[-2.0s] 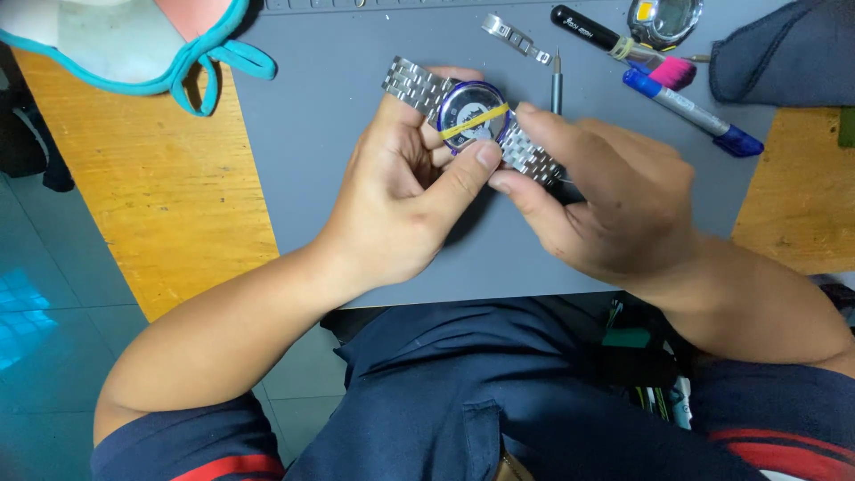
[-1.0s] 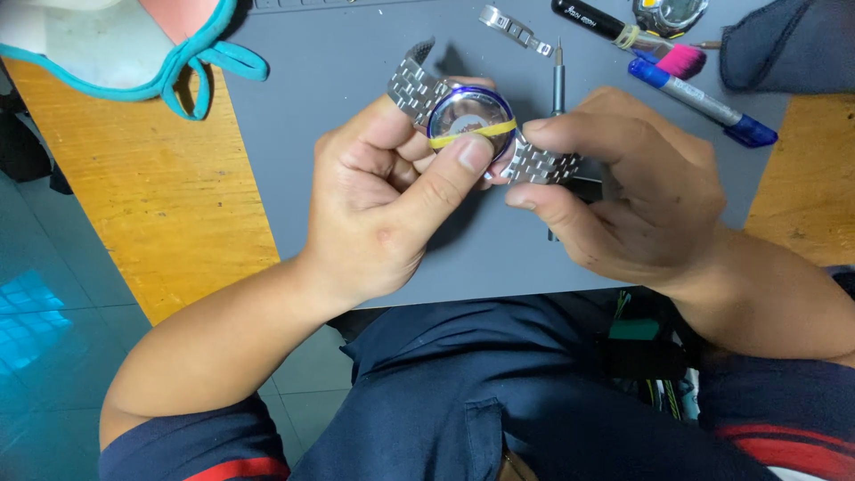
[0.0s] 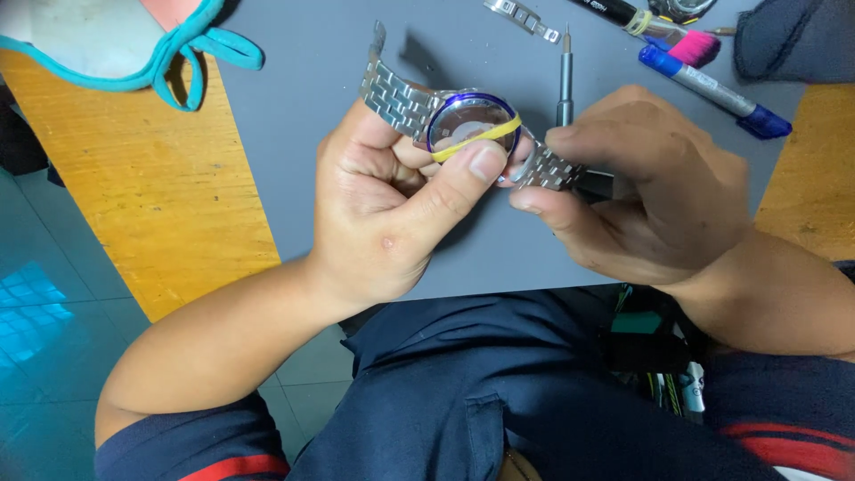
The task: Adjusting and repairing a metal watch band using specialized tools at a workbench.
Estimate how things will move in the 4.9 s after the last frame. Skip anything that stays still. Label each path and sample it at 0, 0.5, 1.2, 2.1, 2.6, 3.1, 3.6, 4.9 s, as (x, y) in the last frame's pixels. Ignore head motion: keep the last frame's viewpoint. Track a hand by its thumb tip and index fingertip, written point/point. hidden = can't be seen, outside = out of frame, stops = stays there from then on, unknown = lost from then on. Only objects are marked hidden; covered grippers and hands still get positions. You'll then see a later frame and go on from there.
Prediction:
steel watch with blue rim and yellow rubber band: (474, 130) (465, 127) (473, 133) (475, 133) (476, 134) (482, 124) (485, 117) (490, 123)
steel link watch band half: (549, 168) (546, 172) (536, 177) (535, 168) (537, 166) (545, 157) (534, 155) (547, 147)
left hand: (487, 167)/(476, 124) (480, 164)/(469, 123) (489, 166)/(482, 129) (498, 171)/(471, 122) (499, 169)/(474, 125) (492, 161)/(489, 129) (491, 152)/(494, 124) (487, 149)/(505, 137)
right hand: (509, 186)/(559, 143) (519, 194)/(553, 154) (513, 211)/(565, 152) (511, 196)/(553, 146) (510, 188)/(552, 152) (516, 175)/(568, 134) (520, 159)/(542, 154) (526, 157)/(566, 145)

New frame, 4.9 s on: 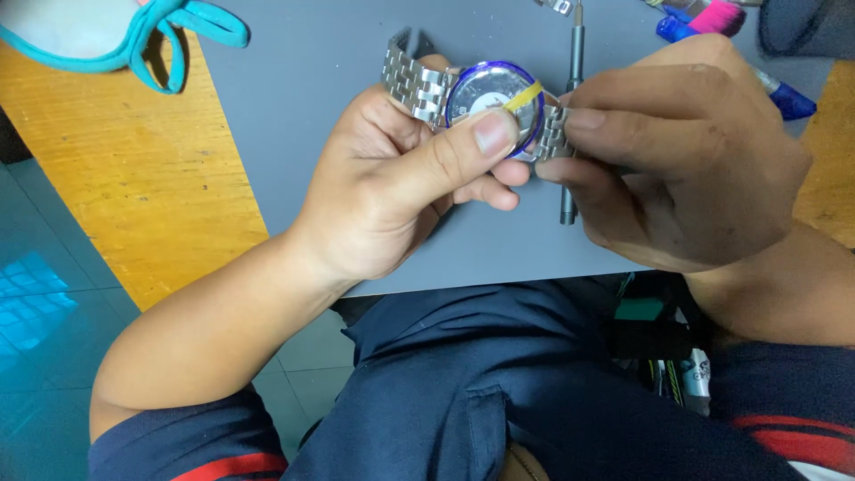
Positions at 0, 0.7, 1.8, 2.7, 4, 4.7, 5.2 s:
steel watch with blue rim and yellow rubber band: (494, 106) (505, 143) (504, 147) (503, 146) (539, 182) (498, 181) (487, 166)
steel link watch band half: (554, 132) (575, 158) (577, 170) (566, 163) (563, 180) (528, 170) (545, 177)
left hand: (491, 134)/(510, 121) (514, 202)/(484, 158) (511, 215)/(490, 155) (519, 192)/(483, 163) (566, 242)/(567, 136) (534, 191)/(524, 203) (506, 176)/(504, 212)
right hand: (532, 142)/(576, 129) (547, 176)/(597, 167) (553, 204)/(605, 176) (543, 190)/(601, 170) (556, 179)/(564, 175) (533, 186)/(559, 206) (545, 201)/(551, 167)

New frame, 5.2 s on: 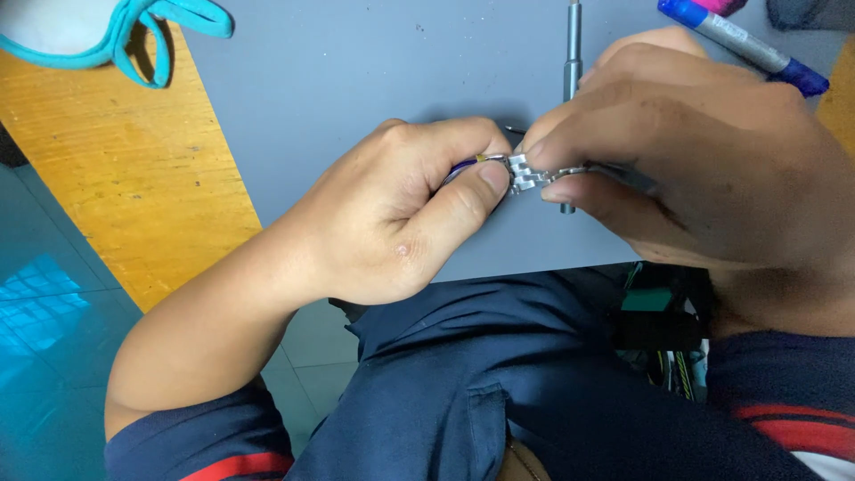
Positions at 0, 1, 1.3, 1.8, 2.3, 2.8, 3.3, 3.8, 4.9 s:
steel watch with blue rim and yellow rubber band: (473, 167) (441, 176) (403, 147) (417, 180) (428, 197) (442, 194) (443, 197) (442, 191) (432, 177)
steel link watch band half: (537, 175) (504, 141) (484, 72) (466, 107) (488, 142) (504, 142) (505, 150) (502, 143) (500, 142)
gray precision screwdriver: (570, 87) (570, 87) (567, 105) (796, 191) (729, 273) (734, 224) (734, 226) (729, 223) (713, 262)
left hand: (493, 178)/(493, 215) (490, 183)/(491, 197) (442, 139)/(477, 157) (437, 148)/(487, 176) (455, 173)/(496, 205) (470, 173)/(511, 202) (469, 180)/(508, 205) (470, 175)/(511, 205) (484, 178)/(515, 187)
right hand: (538, 199)/(542, 165) (591, 83)/(615, 47) (590, 75)/(566, 79) (744, 219)/(756, 139) (591, 272)/(634, 241) (592, 239)/(650, 196) (602, 247)/(643, 206) (592, 234)/(629, 205) (562, 240)/(625, 216)

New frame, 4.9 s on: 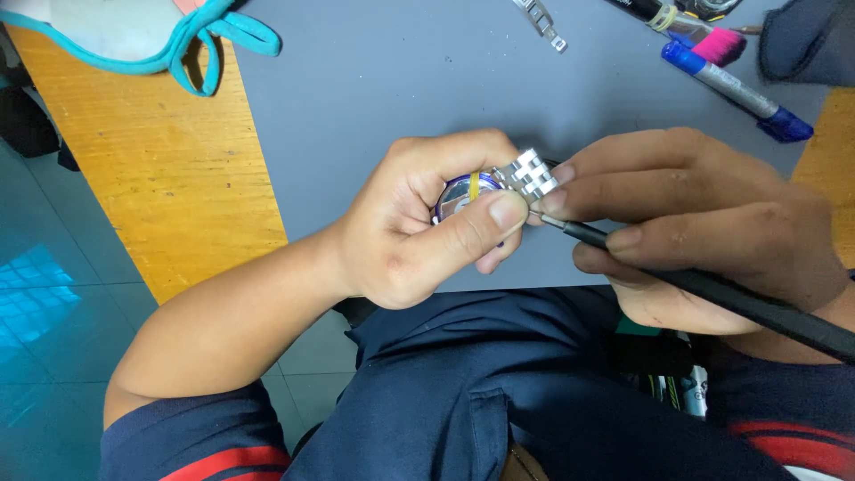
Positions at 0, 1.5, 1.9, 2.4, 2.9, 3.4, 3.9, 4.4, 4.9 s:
steel watch with blue rim and yellow rubber band: (470, 200) (500, 213) (488, 202) (487, 201) (494, 211) (493, 206) (487, 209) stops
steel link watch band half: (530, 175) (549, 185) (547, 189) (544, 189) (542, 197) (552, 191) (552, 202) (548, 199) (540, 199)
gray precision screwdriver: (701, 285) (659, 157) (623, 217) (579, 241) (583, 249) (594, 249) (605, 262) (697, 212) (711, 288)
left hand: (516, 204)/(540, 213) (508, 202)/(540, 231) (516, 223)/(518, 238) (520, 225)/(537, 237) (512, 208)/(528, 241) (517, 202)/(513, 225) (516, 217)/(508, 231) (521, 219)/(519, 229) (521, 219)/(516, 227)
right hand: (573, 260)/(631, 242) (549, 222)/(550, 164) (534, 224)/(553, 168) (522, 215)/(549, 177) (522, 231)/(547, 178) (528, 226)/(556, 164) (531, 228)/(555, 179) (590, 199)/(597, 142) (544, 241)/(651, 238)

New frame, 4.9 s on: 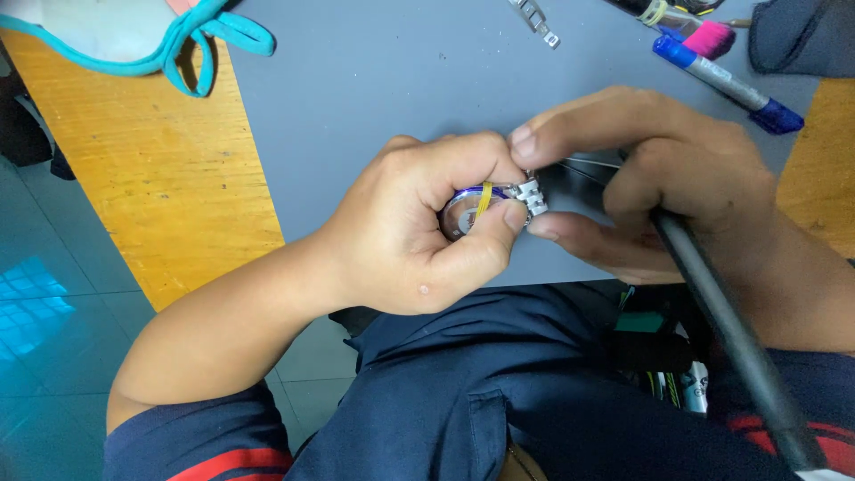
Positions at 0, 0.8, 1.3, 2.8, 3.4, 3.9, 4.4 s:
steel link watch band half: (532, 195) (545, 201) (555, 200) (554, 177) (544, 191) (540, 191) (531, 188)
gray precision screwdriver: (701, 281) (720, 287) (711, 292) (639, 309) (641, 301) (647, 311) (637, 313)
left hand: (513, 215)/(508, 222) (506, 217)/(501, 239) (502, 219)/(516, 235) (493, 212)/(496, 223) (507, 210)/(514, 196) (501, 222)/(510, 196) (487, 230)/(494, 215)
right hand: (537, 237)/(641, 232) (548, 241)/(648, 242) (550, 241)/(640, 236) (535, 231)/(627, 262) (531, 226)/(625, 258) (528, 229)/(614, 258) (526, 235)/(609, 267)

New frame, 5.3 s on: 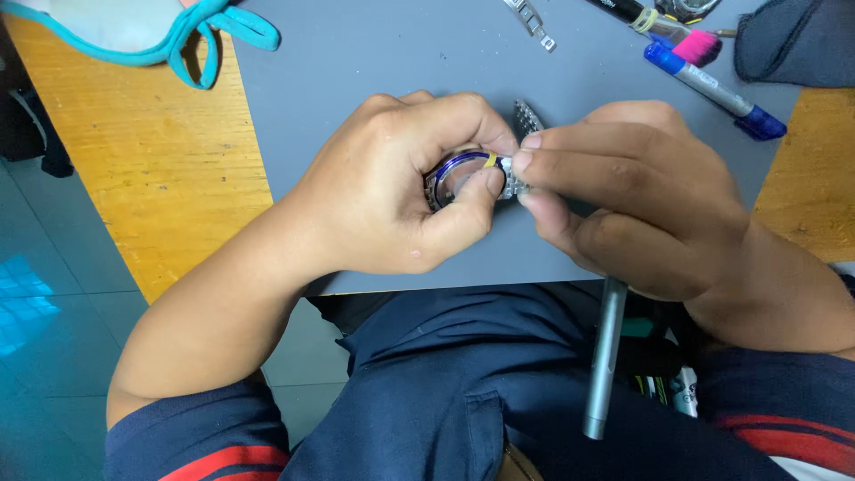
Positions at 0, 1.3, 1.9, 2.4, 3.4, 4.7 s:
steel watch with blue rim and yellow rubber band: (466, 176) (479, 209) (482, 220) (478, 217) (476, 221) (484, 228)
gray precision screwdriver: (613, 301) (730, 255) (695, 281) (689, 291) (691, 318) (690, 301)
left hand: (490, 179)/(501, 167) (507, 201)/(517, 202) (513, 207)/(520, 207) (513, 213)/(517, 216) (508, 211)/(522, 213) (518, 216)/(519, 226)
right hand: (523, 194)/(590, 247) (609, 188)/(625, 177) (556, 262)/(584, 235) (563, 268)/(575, 249) (558, 260)/(560, 246) (551, 254)/(567, 249)

